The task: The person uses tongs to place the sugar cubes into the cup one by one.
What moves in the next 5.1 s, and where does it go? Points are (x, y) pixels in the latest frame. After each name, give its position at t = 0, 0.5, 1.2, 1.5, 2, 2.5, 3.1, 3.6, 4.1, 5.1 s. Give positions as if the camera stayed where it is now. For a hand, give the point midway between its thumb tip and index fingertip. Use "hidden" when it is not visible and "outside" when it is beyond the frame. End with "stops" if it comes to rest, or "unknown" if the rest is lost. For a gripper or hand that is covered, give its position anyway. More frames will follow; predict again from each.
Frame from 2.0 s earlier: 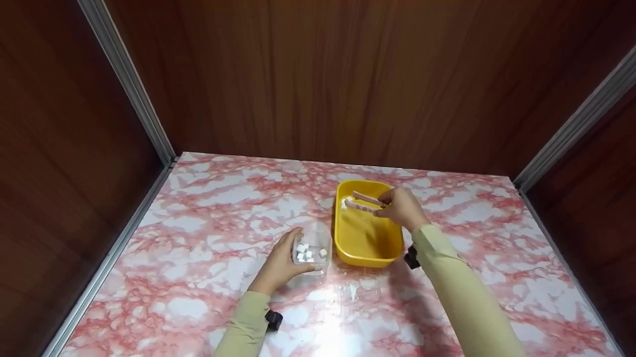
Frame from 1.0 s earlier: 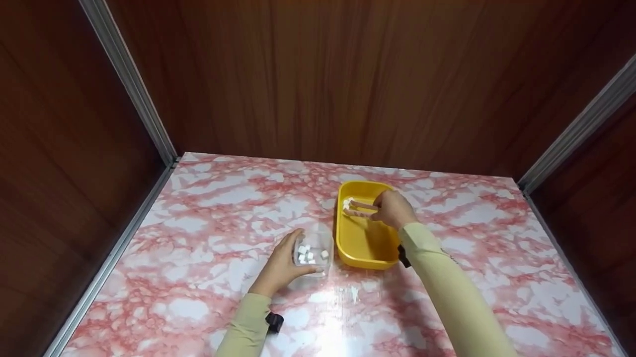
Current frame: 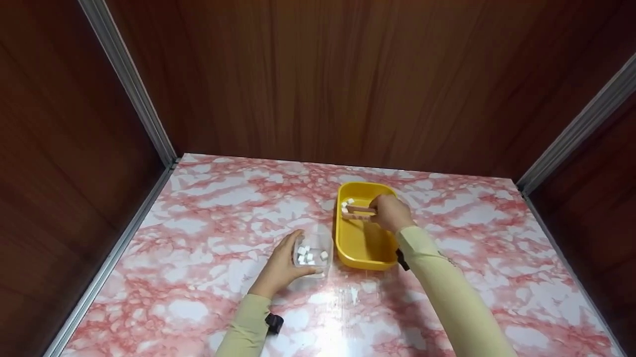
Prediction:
pink plastic tongs: (361, 212) (358, 214) (360, 214) (363, 212) (363, 215) (360, 217) (360, 218) (362, 218) (369, 217) (354, 227)
white sugar cube: (345, 210) (345, 210) (345, 210) (345, 210) (345, 210) (345, 210) (345, 210) (346, 216) (350, 214) (333, 229)
right hand: (374, 213) (372, 215) (374, 216) (378, 213) (379, 216) (376, 218) (375, 219) (378, 218) (383, 217) (373, 228)

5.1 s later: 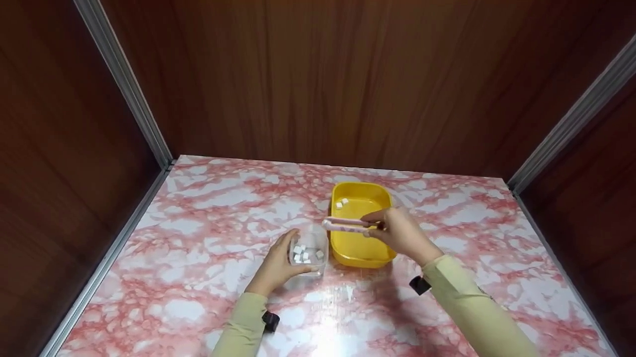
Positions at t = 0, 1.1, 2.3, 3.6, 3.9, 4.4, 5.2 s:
pink plastic tongs: (349, 225) (324, 249) (333, 244) (364, 206) (366, 202) (366, 200) (360, 199)
white sugar cube: (327, 223) (302, 249) hidden hidden hidden hidden hidden
right hand: (367, 226) (339, 250) (351, 244) (379, 210) (379, 208) (378, 205) (370, 206)

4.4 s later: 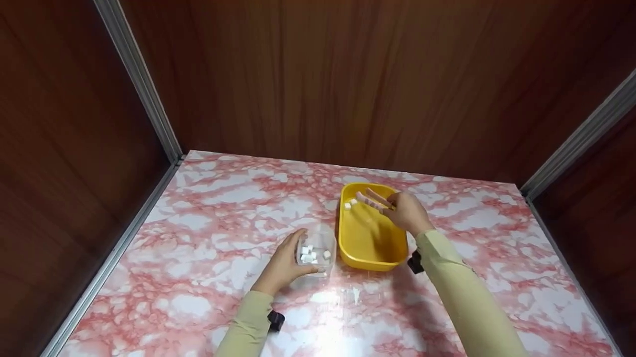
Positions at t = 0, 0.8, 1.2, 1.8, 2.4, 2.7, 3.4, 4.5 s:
pink plastic tongs: (376, 201) (369, 201) (366, 203) (365, 204) (364, 206) (365, 207) (373, 203) (386, 212)
white sugar cube: (354, 201) (354, 201) (354, 201) (354, 201) (354, 201) (354, 202) (359, 197) (369, 203)
right hand: (387, 207) (379, 208) (377, 209) (376, 210) (375, 211) (378, 210) (384, 206) (398, 216)

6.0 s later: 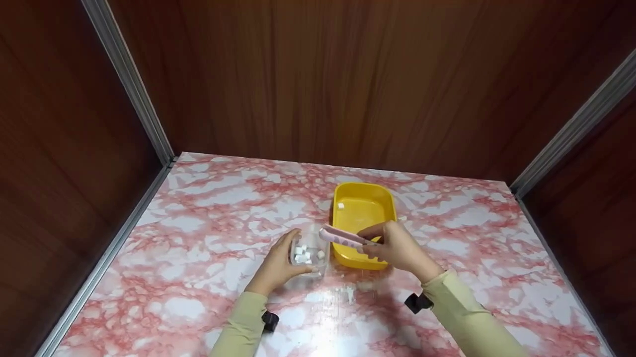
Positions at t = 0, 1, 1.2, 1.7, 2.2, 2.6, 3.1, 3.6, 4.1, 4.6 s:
pink plastic tongs: (347, 238) (339, 252) (340, 252) (343, 249) (357, 231) (371, 216) (376, 212) (372, 204) (365, 203) (360, 206)
white sugar cube: (323, 231) (316, 248) (317, 249) (319, 251) stops
right hand: (362, 241) (352, 257) (353, 257) (358, 253) (373, 236) (386, 220) (390, 215) (386, 208) (377, 208) (371, 210)

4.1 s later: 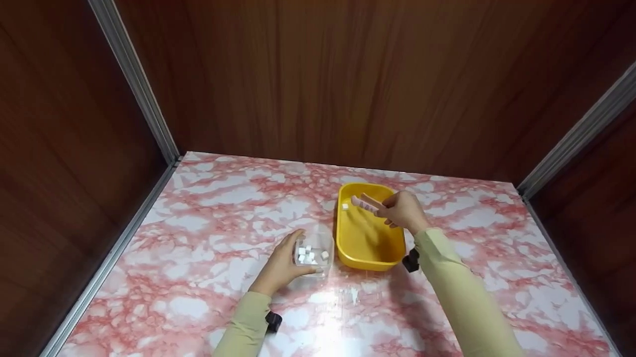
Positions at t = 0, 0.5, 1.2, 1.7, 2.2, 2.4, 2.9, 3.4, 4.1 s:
pink plastic tongs: (370, 204) (365, 207) (361, 209) (358, 209) (357, 209) (357, 208) (358, 210) (360, 210) (372, 216)
right hand: (381, 209) (375, 211) (371, 212) (368, 212) (365, 212) (366, 213) (369, 215) (371, 213) (383, 218)

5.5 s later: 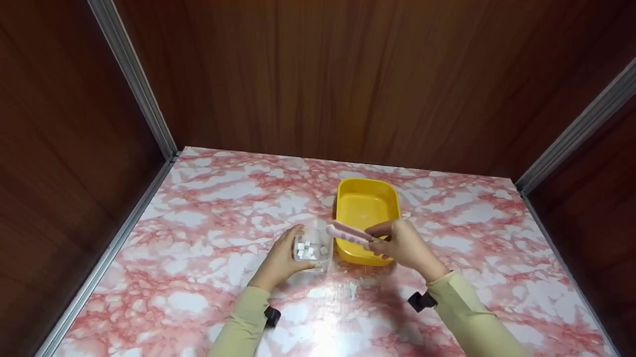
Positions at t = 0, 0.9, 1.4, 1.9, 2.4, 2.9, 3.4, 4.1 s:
pink plastic tongs: (354, 235) (343, 247) (340, 250) (347, 251) (372, 253) (409, 254) (435, 268) (427, 272)
white sugar cube: (330, 227) (321, 242) (323, 249) hidden hidden hidden hidden hidden
right hand: (369, 237) (356, 252) (355, 256) (363, 256) (384, 257) (422, 259) (446, 274) (441, 282)

